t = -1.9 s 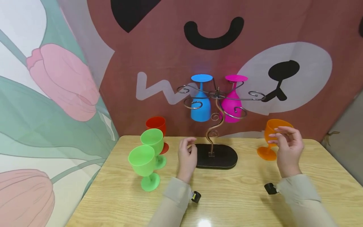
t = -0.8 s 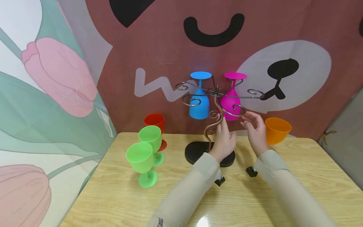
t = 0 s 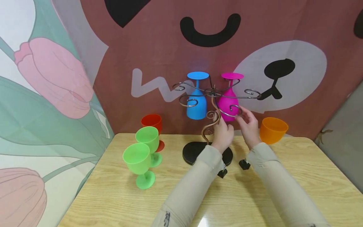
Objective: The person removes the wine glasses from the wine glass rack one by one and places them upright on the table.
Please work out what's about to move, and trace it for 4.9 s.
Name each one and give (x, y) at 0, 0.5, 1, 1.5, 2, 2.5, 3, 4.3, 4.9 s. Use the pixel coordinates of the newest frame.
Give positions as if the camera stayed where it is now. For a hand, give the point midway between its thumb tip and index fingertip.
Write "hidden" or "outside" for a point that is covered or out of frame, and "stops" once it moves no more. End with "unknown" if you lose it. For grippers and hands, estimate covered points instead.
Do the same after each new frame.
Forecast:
magenta plastic wine glass: (229, 100) (230, 101) (232, 101) (233, 103) (229, 103) (229, 101) (233, 100) (242, 121) (238, 126)
left hand: (226, 116) (225, 115) (228, 114) (231, 119) (231, 120) (231, 120) (232, 118) (233, 121) (228, 122)
right hand: (240, 110) (240, 110) (243, 110) (246, 112) (244, 111) (245, 110) (247, 109) (255, 117) (249, 130)

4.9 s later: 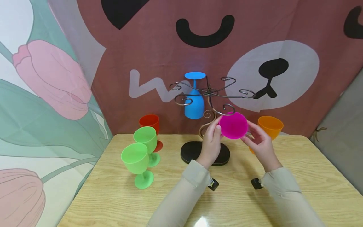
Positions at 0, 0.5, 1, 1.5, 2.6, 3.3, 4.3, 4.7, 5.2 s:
magenta plastic wine glass: (233, 125) (236, 133) (242, 141) (247, 144) (264, 150) (273, 149) stops
left hand: (224, 121) (228, 126) (236, 132) (241, 136) (259, 143) (268, 144) (270, 150) (266, 149) (253, 143)
right hand: (245, 129) (247, 132) (251, 139) (254, 142) (271, 146) (281, 146) (285, 146) (299, 141) (309, 137)

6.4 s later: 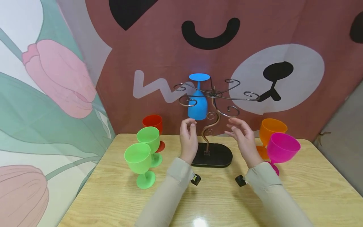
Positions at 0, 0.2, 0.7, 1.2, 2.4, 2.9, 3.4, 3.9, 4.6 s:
left hand: (196, 122) (193, 120) (191, 111) (193, 109) (195, 108) (197, 107) (199, 107) (201, 106) (202, 110)
right hand: (233, 122) (227, 119) (217, 110) (215, 107) (211, 108) (212, 107) (213, 107) (212, 107) (216, 109)

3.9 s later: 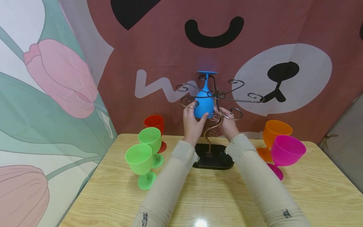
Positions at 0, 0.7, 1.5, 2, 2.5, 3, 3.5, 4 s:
blue plastic wine glass: (205, 98) (206, 102) (201, 106) (199, 105) (196, 105) (191, 112) (186, 121) (191, 131)
left hand: (203, 107) (204, 110) (200, 114) (198, 109) (194, 110) (188, 115) (183, 120) (186, 128)
right hand: (215, 107) (218, 110) (218, 110) (219, 111) (220, 113) (230, 119) (216, 134) (207, 137)

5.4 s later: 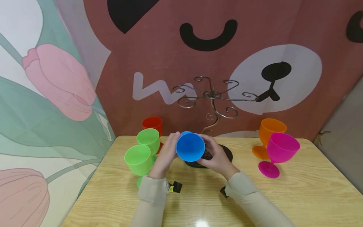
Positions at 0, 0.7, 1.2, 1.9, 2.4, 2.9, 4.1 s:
blue plastic wine glass: (189, 146) (199, 145) (208, 150) (235, 154) (258, 163) (273, 172) (295, 173)
left hand: (183, 135) (191, 138) (202, 144) (229, 149) (250, 159) (264, 167) (285, 172)
right hand: (198, 148) (206, 144) (215, 147) (241, 152) (264, 161) (281, 167) unknown

